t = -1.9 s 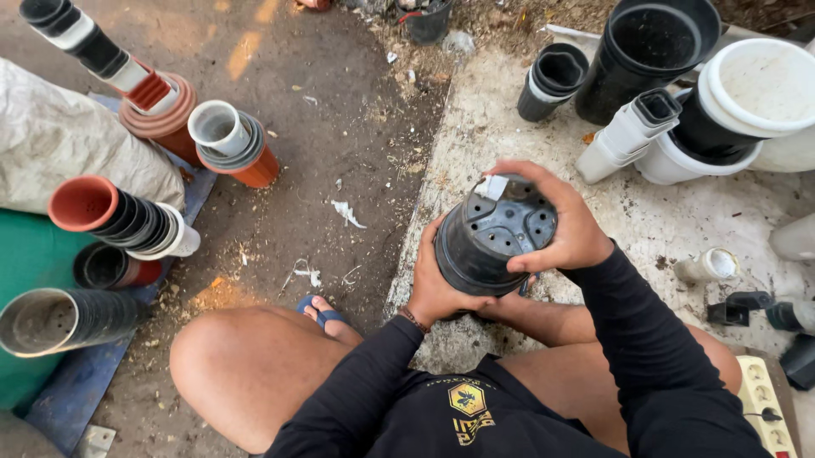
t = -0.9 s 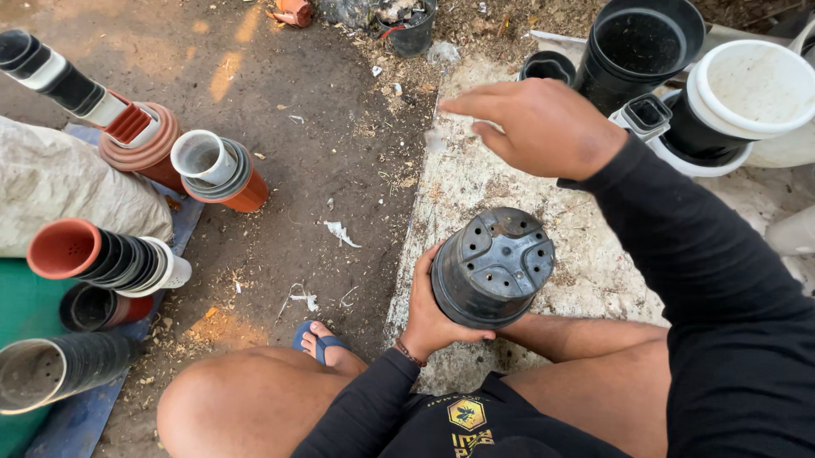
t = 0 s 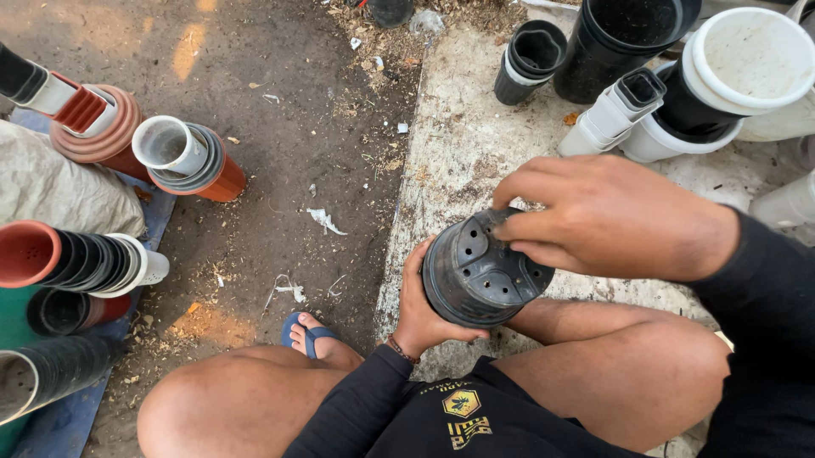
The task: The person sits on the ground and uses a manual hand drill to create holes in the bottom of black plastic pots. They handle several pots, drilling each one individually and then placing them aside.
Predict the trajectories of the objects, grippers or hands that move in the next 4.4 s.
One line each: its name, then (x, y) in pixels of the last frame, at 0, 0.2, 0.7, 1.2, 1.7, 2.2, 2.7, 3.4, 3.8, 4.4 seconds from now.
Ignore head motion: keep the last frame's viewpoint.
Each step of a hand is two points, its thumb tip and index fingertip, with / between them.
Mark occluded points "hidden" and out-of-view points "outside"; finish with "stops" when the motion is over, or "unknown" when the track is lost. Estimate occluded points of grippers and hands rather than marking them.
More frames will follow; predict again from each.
black plastic pot: (486, 268) (482, 263) (511, 215) (547, 164) (580, 149) (644, 110) (574, 147) (518, 223) (515, 229) (515, 229)
tall stack of black, white and red pots: hidden hidden hidden (466, 283) (466, 279) (450, 270) (426, 255) (354, 374) (365, 333) (410, 267)
left hand: (485, 337)/(427, 241) (484, 334)/(426, 239) (489, 312)/(443, 211) (414, 271)/(388, 253) (472, 318)/(430, 230) (444, 341)/(407, 251) (378, 311)/(373, 248) (348, 299)/(336, 289) (333, 312)/(327, 314) (347, 314)/(386, 327)
right hand: (525, 259)/(502, 237) (531, 258)/(508, 233) (504, 273)/(530, 161) (542, 226)/(569, 135) (591, 260)/(628, 149) (763, 139)/(699, 97) (600, 140)/(621, 114) (513, 197)/(526, 170) (458, 221)/(451, 198) (451, 313)/(366, 230)

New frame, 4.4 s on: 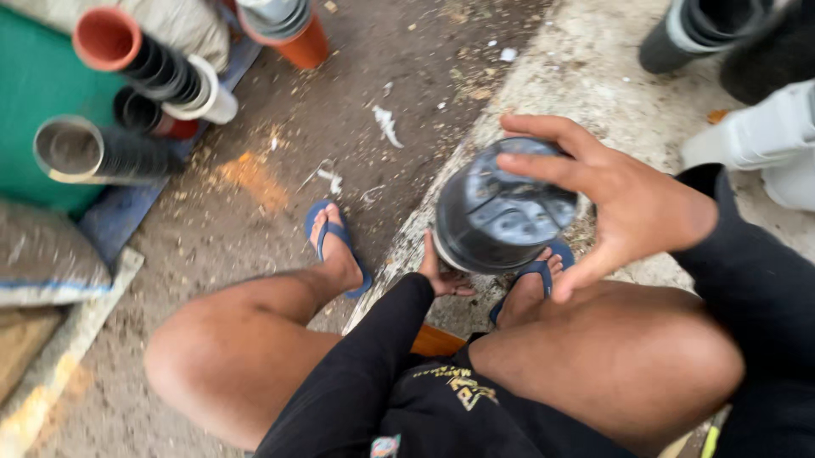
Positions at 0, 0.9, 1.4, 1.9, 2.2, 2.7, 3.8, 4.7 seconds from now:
black plastic pot: (624, 213) (624, 213) (624, 213) (624, 213) (618, 218) (538, 218) (591, 245) (596, 232)
black plastic pot: hidden hidden hidden hidden hidden hidden (538, 269) (557, 252)
tall stack of black, white and red pots: (503, 210) (481, 256) (390, 191) (382, 181) stops
left hand: (421, 229)/(450, 255) (402, 227)/(431, 228) (366, 213)/(403, 207) (400, 237)/(412, 242) (446, 238)/(442, 244) (587, 242)/(548, 183) (524, 303)/(509, 226) (531, 290)/(516, 222)
right hand: (561, 289)/(512, 162) (516, 323)/(492, 256) (398, 231)/(353, 161) (635, 162)/(655, 100) (636, 226)/(674, 180) (572, 261)/(610, 233) (661, 238)/(658, 223) (700, 212)/(684, 218)

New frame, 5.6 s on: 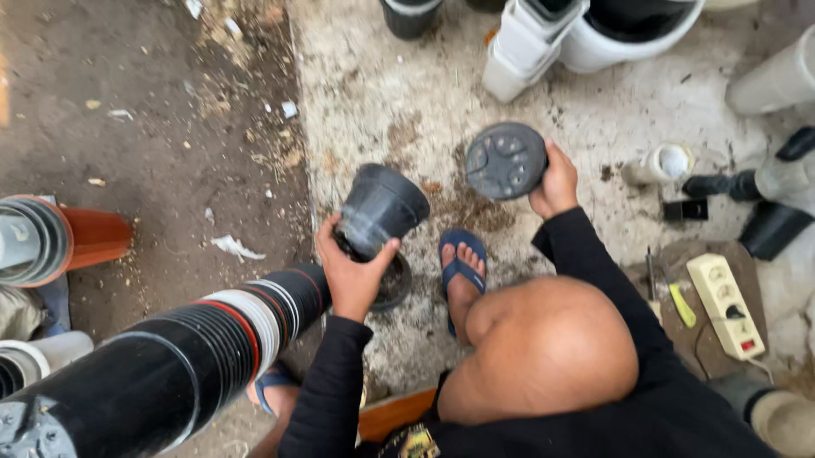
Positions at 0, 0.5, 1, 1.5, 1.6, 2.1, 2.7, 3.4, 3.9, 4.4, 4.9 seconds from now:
black plastic pot: (379, 211) (388, 189) (410, 191) (412, 183) (419, 185) (450, 199) (450, 199) (412, 193) (419, 188) (393, 201) (445, 153)
black plastic pot: (506, 162) (514, 155) (521, 156) (546, 161) (554, 148) (557, 180) (548, 194) (594, 119) (572, 127) stops
left hand: (395, 242)/(335, 215) (397, 215)/(345, 188) (426, 209)/(403, 169) (427, 192)/(409, 156) (436, 200)/(422, 159) (557, 257)/(540, 153) (562, 269)/(532, 167) (421, 194)/(392, 161) (393, 193)/(387, 180) (336, 198)/(368, 182) (388, 194)/(368, 168)
right hand: (549, 136)/(531, 132) (552, 142)/(533, 144) (572, 132)/(546, 132) (605, 122)/(571, 124) (607, 121)/(574, 125) (621, 140)/(580, 141) (602, 138)/(555, 141) (556, 142)/(567, 142) (455, 192)/(446, 181) (432, 252)/(435, 223) (491, 135)/(466, 133)

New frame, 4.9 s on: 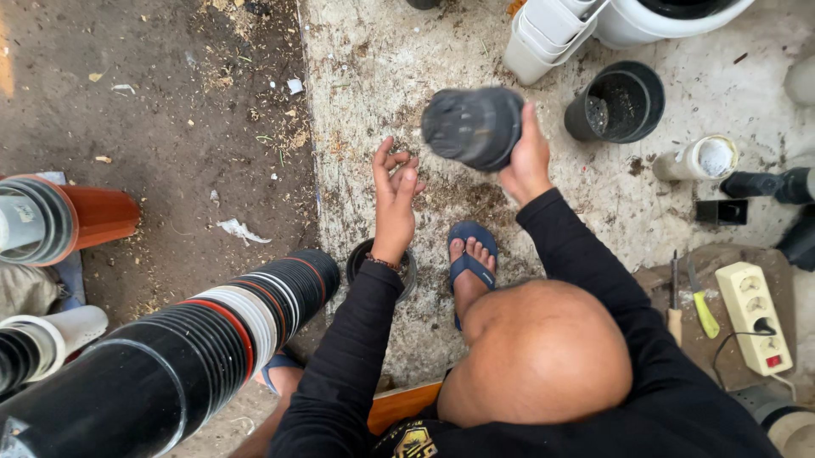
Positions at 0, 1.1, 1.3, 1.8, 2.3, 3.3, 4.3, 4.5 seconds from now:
black plastic pot: (474, 129) (467, 136) (465, 150) (469, 159) (500, 186) (478, 292) (389, 276) (392, 271)
wooden-handled metal hole-making tool: (674, 308) (674, 308) (674, 308) (674, 308) (674, 308) (750, 290) (598, 358) (594, 363)
left hand: (409, 172)/(390, 143) (465, 203)/(409, 138) (481, 213)/(424, 131) (486, 223)/(434, 142) (512, 231)/(465, 152) (501, 304)/(447, 281) (433, 286)/(377, 303) (435, 281)/(391, 300)
right hand: (527, 109)/(499, 106) (521, 97)/(497, 106) (522, 93)/(501, 111) (523, 92)/(502, 116) (597, 265)/(566, 270) outside/(798, 325) (658, 410)/(634, 362) (652, 418)/(625, 366)

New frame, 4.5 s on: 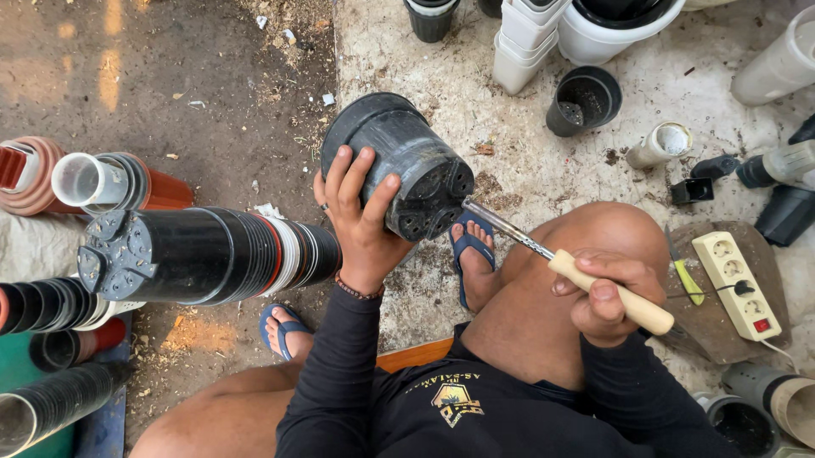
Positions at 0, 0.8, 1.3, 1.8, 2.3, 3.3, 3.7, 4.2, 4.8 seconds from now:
black plastic pot: (396, 165) (398, 168) (398, 168) (393, 170) (399, 171) (409, 175) (417, 178) stops
wooden-handled metal hole-making tool: (564, 263) (565, 271) (558, 274) (560, 283) (547, 284) (571, 280) (560, 279) (563, 278) (582, 277)
left hand: (433, 205)/(395, 178) (437, 212)/(395, 172) (431, 210)/(399, 174) (430, 211)/(390, 169) (436, 214)/(399, 173) (441, 218)/(416, 180) (441, 224)/(434, 188) (441, 222)/(433, 185) (440, 220)/(424, 184)
right hand: (607, 285)/(589, 261) (611, 285)/(596, 271) (595, 284)/(579, 276) (605, 297)/(586, 283) (581, 291)/(567, 283) (613, 296)/(594, 278) (600, 301)/(586, 279) (603, 291)/(591, 278) (628, 297)/(609, 278)

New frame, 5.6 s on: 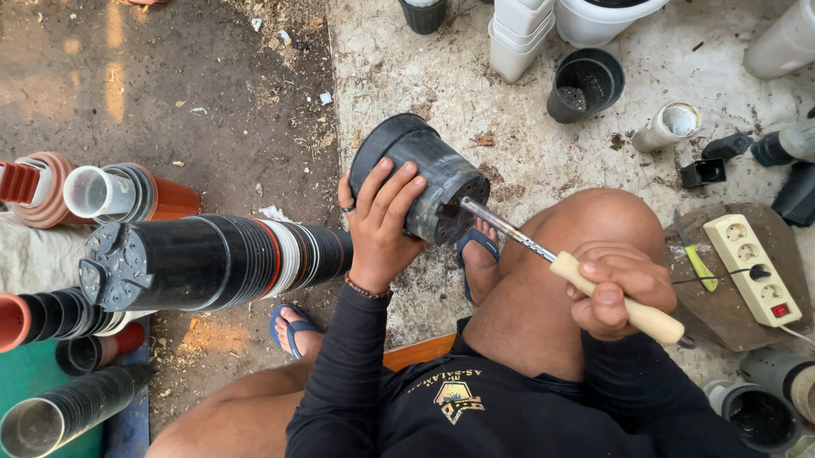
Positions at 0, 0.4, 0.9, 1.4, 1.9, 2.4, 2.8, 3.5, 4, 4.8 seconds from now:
black plastic pot: (418, 178) (411, 179) (411, 179) (413, 179) (407, 180) (411, 181) (411, 182) (402, 177) stops
left hand: (438, 218)/(419, 180) (436, 218)/(408, 180) (436, 219)/(411, 180) (434, 219)/(404, 177) (430, 215)/(397, 180) (432, 218)/(403, 181) (434, 219)/(405, 182) (425, 214)/(385, 176) (427, 217)/(388, 180) (424, 217)/(378, 176)
right hand: (606, 286)/(592, 268) (625, 279)/(611, 266) (606, 274)/(594, 264) (616, 283)/(604, 272) (610, 273)/(597, 265) (603, 273)/(587, 264) (601, 264)/(588, 263) (611, 271)/(598, 264) (602, 266)/(588, 262) (591, 277)/(580, 265)

